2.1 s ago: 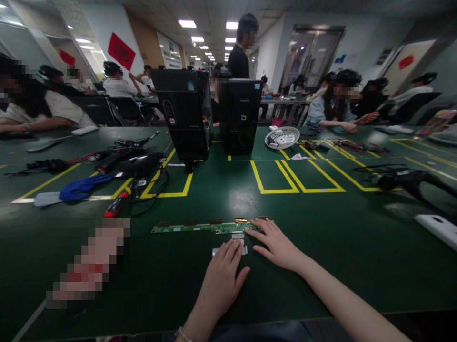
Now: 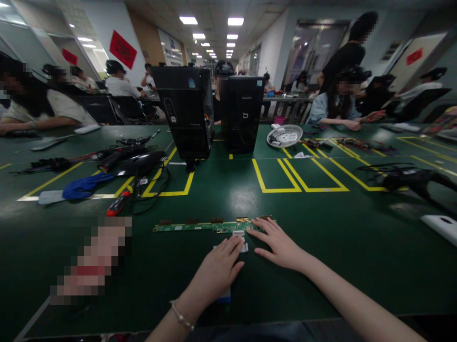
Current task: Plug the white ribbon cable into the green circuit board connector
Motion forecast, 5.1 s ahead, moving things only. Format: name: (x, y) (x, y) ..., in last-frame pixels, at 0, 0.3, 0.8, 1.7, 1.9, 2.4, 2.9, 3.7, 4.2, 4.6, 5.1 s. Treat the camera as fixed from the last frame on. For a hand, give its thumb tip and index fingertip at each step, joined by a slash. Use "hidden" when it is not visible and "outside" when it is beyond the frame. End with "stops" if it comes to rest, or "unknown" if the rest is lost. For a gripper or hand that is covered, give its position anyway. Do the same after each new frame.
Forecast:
white ribbon cable: (226, 254) (225, 253) (226, 253) (224, 257) (224, 257) (224, 257) (228, 252) (310, 223) (353, 216) (359, 214) (362, 211)
long green circuit board: (214, 227) (214, 227) (215, 228) (213, 227) (212, 228) (212, 228) (222, 225) (327, 214) (390, 227) (394, 225) (395, 220)
left hand: (242, 262)/(246, 242) (243, 263)/(246, 242) (241, 257)/(244, 237) (192, 255)/(195, 241) stops

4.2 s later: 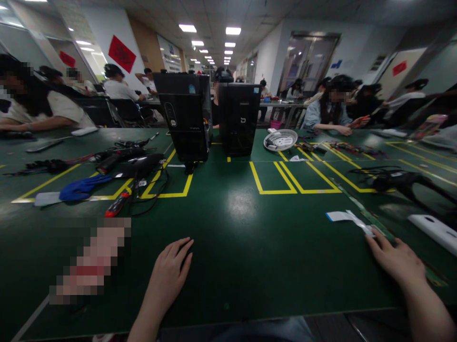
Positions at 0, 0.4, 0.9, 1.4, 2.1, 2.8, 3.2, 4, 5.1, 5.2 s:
white ribbon cable: (346, 216) (351, 214) (354, 211) (353, 213) (354, 217) (252, 258) (217, 268) stops
long green circuit board: (378, 226) (382, 224) (383, 219) (383, 219) (382, 222) (381, 219) (381, 219) (381, 219) (353, 215) (342, 216)
right hand: (367, 232)/(375, 231) (373, 230)/(381, 230) (375, 228)/(384, 228) (376, 229)/(383, 228) (376, 230)/(388, 225) (267, 264)/(259, 250) (228, 283)/(222, 262) (235, 285)/(227, 254) (355, 229)/(359, 224) (347, 232)/(348, 224)

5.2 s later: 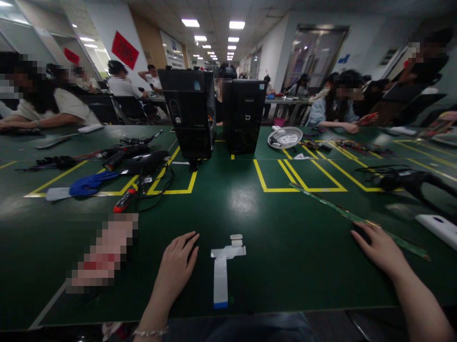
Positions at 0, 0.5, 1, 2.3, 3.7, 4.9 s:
white ribbon cable: (221, 261) (221, 261) (221, 261) (225, 258) (227, 255) (228, 255)
long green circuit board: (347, 215) (272, 211) (233, 217) (225, 222) (218, 225) (218, 226)
left hand: (196, 248)/(198, 235) (196, 247)/(198, 235) (197, 247)/(199, 235) (235, 266)/(240, 250) (245, 260)/(247, 242) (245, 258)/(246, 242)
right hand: (353, 231)/(353, 223) (286, 236)/(281, 220) (243, 247)/(239, 223) (259, 246)/(253, 226) (254, 247)/(246, 230) (254, 247)/(246, 229)

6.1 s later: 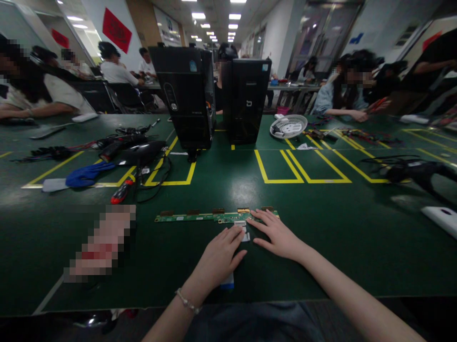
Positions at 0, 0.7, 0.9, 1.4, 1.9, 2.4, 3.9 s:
left hand: (245, 251)/(246, 232) (244, 251)/(247, 232) (247, 253)/(246, 232) (251, 254)/(247, 232) (253, 252)/(247, 231) (207, 242)/(207, 226) (199, 242)/(202, 230)
right hand: (254, 241)/(246, 220) (255, 241)/(246, 220) (255, 241)/(247, 220) (255, 240)/(247, 220) (255, 240)/(246, 220) (256, 239)/(247, 219) (256, 260)/(244, 232)

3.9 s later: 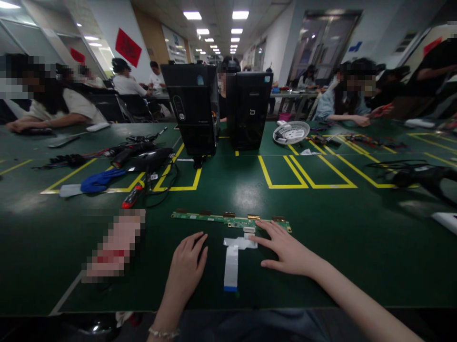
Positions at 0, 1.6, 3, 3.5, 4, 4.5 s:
white ribbon cable: (233, 251) (356, 210) hidden (363, 209) (364, 214) (367, 221)
long green circuit board: (230, 221) (384, 214) hidden (393, 216) stops
right hand: (262, 265)/(250, 237) (379, 231)/(384, 226) unknown

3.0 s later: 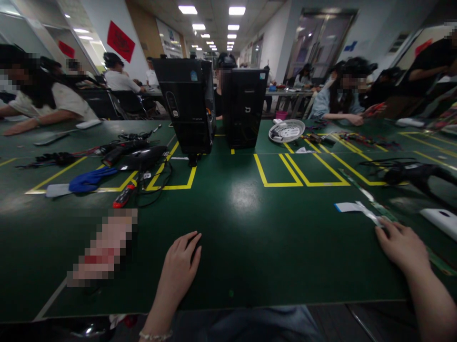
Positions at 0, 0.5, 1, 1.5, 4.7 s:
white ribbon cable: hidden (356, 206) (356, 211) (359, 218) (221, 249)
long green circuit board: hidden (384, 213) (384, 213) (384, 213) (381, 226)

